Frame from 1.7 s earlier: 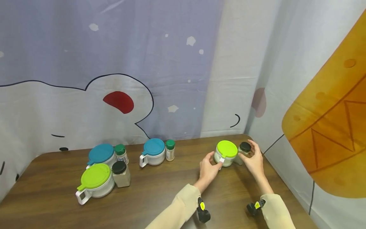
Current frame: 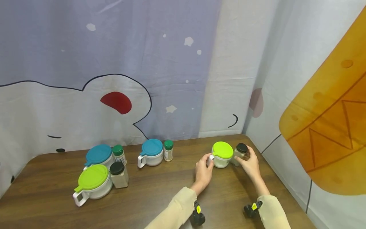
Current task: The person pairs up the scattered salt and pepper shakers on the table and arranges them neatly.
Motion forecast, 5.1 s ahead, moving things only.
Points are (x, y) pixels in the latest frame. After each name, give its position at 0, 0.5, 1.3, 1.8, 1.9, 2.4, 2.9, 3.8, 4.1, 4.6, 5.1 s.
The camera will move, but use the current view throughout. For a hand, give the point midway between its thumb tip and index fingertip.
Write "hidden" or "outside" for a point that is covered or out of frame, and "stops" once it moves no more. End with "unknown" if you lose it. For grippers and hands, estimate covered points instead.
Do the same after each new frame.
white seasoning pot with lime-green lid: (222, 155) (222, 155) (221, 156) (220, 157) (220, 157) (218, 157) (213, 158) (207, 160) (205, 160) (201, 161) (198, 163)
square glass shaker with black cap: (240, 154) (239, 154) (238, 155) (237, 155) (237, 155) (235, 155) (231, 155) (226, 159) (224, 159) (221, 160) (218, 161)
left hand: (210, 156) (212, 155) (210, 156) (209, 157) (209, 157) (206, 157) (201, 158) (195, 159) (193, 160) (188, 161) (184, 163)
right hand: (236, 151) (236, 151) (235, 152) (234, 152) (234, 152) (232, 151) (228, 152) (223, 155) (221, 156) (217, 156) (215, 157)

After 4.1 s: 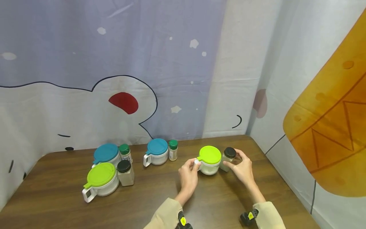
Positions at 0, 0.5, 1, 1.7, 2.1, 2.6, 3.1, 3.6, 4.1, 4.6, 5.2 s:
white seasoning pot with lime-green lid: (209, 160) (205, 160) (202, 162) (194, 165) (191, 165) (186, 165) (180, 166) (175, 166) (170, 167) (167, 169) (165, 171)
square glass shaker with black cap: (228, 159) (225, 160) (222, 161) (215, 161) (211, 162) (206, 163) (202, 163) (196, 164) (192, 166) (189, 166) (185, 167)
left hand: (197, 160) (192, 160) (189, 162) (181, 166) (178, 166) (173, 167) (167, 168) (162, 169) (157, 171) (153, 172) (151, 174)
right hand: (225, 156) (221, 156) (219, 157) (212, 158) (207, 159) (203, 159) (198, 160) (192, 162) (188, 163) (185, 163) (181, 164)

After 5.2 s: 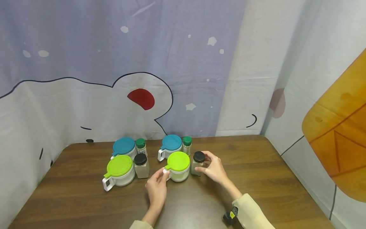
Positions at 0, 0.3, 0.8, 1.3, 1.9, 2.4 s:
square glass shaker with black cap: (198, 163) (197, 163) (196, 163) (193, 163) (190, 164) (189, 164)
right hand: (195, 160) (194, 160) (193, 160) (191, 161) (187, 162) (187, 161)

